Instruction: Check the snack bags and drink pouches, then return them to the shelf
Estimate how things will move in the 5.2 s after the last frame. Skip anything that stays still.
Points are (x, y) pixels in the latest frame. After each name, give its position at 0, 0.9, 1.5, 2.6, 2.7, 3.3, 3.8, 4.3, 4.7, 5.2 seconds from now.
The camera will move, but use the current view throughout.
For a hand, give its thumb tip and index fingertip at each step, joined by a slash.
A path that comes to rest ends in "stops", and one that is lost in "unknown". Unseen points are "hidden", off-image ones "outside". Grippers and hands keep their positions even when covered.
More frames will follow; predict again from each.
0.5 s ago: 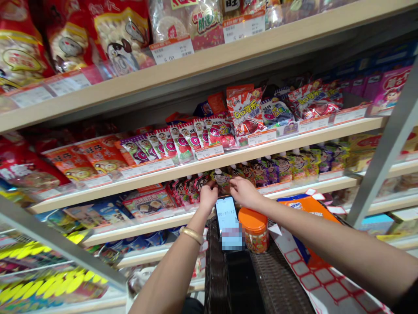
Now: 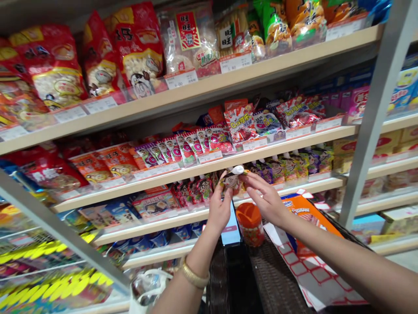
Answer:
yellow-green spouted drink pouch: (235, 180) (245, 190) (246, 191) (247, 191) (246, 191) (242, 193) stops
left hand: (230, 188)/(231, 184) (252, 207)/(240, 190) (259, 212)/(240, 190) (254, 212)/(239, 192) unknown
right hand: (248, 188)/(237, 178) (253, 206)/(250, 190) (255, 206)/(251, 191) (255, 211)/(254, 191) (255, 211)/(254, 192) (252, 223)/(246, 203) (252, 233)/(239, 225) (254, 230)/(242, 221) (254, 227)/(243, 211) (253, 227)/(242, 210)

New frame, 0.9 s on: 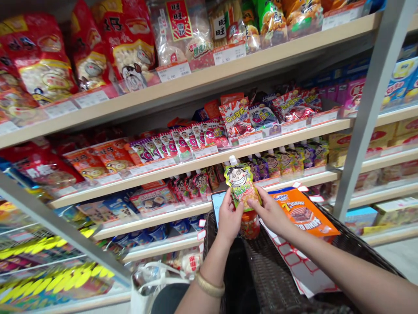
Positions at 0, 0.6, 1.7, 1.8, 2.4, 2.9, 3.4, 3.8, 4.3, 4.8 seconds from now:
yellow-green spouted drink pouch: (240, 184) (241, 185) (242, 185) (241, 185) (236, 188) (231, 186) stops
right hand: (247, 199)/(245, 184) (249, 200)/(246, 185) (250, 204)/(249, 185) (249, 205)/(249, 186) (246, 216)/(241, 196) (246, 225)/(233, 218) (248, 222)/(236, 214) (248, 219)/(237, 204) stops

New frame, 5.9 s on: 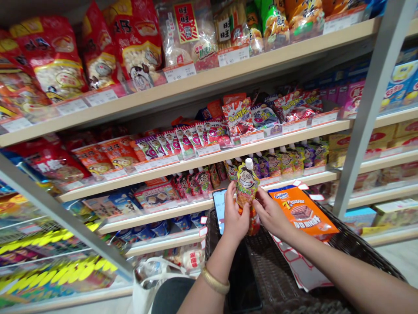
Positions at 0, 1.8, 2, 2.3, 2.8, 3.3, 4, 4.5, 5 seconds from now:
yellow-green spouted drink pouch: (246, 186) (247, 198) (245, 197) (244, 189) (214, 181) (211, 179) stops
right hand: (251, 200)/(245, 189) (255, 213)/(247, 201) (256, 202)/(252, 185) (255, 187)/(245, 184) (225, 177)/(215, 176) (215, 182)/(217, 177) (219, 186)/(220, 187) (237, 174)/(240, 174) (237, 177)/(231, 175)

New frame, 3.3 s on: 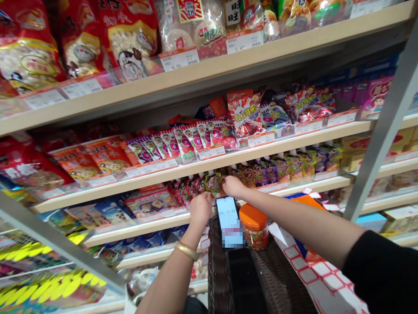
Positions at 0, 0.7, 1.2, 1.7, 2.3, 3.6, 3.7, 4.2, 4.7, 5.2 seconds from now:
yellow spouted drink pouch: hidden hidden (237, 180) (231, 181) (246, 184) (250, 190) (250, 190) (250, 190) (249, 189) (248, 192)
left hand: (209, 194)/(211, 198) (215, 193)/(220, 194) (230, 184)/(231, 175) unknown
right hand: (217, 187)/(219, 182) (222, 193)/(223, 193) (242, 179)/(245, 179) (244, 183)/(236, 181) (260, 195)/(253, 187) (258, 210)/(249, 200) (258, 209)/(249, 200) (257, 211)/(251, 202) (257, 212)/(256, 197) (257, 223)/(250, 205)

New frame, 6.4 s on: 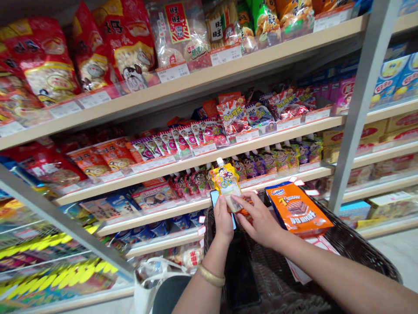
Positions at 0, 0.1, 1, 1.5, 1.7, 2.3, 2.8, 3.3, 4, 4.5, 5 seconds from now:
yellow spouted drink pouch: (227, 184) (227, 184) (226, 184) (226, 184) (226, 184) (226, 184) (227, 184) (233, 184) (239, 187) (241, 192) (240, 195)
left hand: (221, 194)/(232, 195) (221, 194)/(232, 195) (222, 194)/(231, 194) (222, 194)/(231, 193) (221, 194)/(231, 193) (221, 194)/(231, 193) (221, 194)/(231, 194) (229, 197)/(232, 184) (242, 200)/(229, 188) (242, 202)/(230, 193) (241, 200)/(235, 191)
right hand: (240, 215)/(230, 197) (240, 215)/(230, 197) (240, 215)/(231, 196) (241, 214)/(232, 194) (241, 214)/(231, 195) (241, 214)/(231, 195) (241, 214)/(232, 195) (242, 207)/(237, 190) (249, 198)/(242, 191) (252, 198)/(252, 178) (251, 195)/(243, 190)

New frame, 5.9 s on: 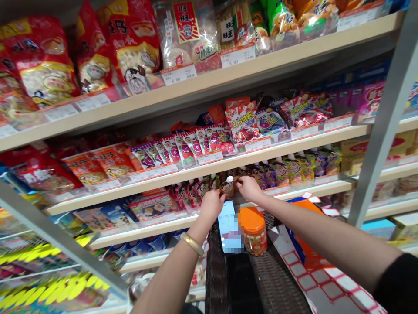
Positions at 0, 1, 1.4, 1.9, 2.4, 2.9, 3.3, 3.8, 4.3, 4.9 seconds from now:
orange spouted drink pouch with winking face: hidden hidden hidden (233, 182) (230, 187) (241, 192) (245, 192) stops
right hand: (236, 183)/(232, 184) (231, 190)/(231, 189) (228, 186)/(231, 184) (238, 190)/(238, 190) (252, 203)/(238, 192) (254, 209)/(256, 183) (254, 213)/(248, 196) stops

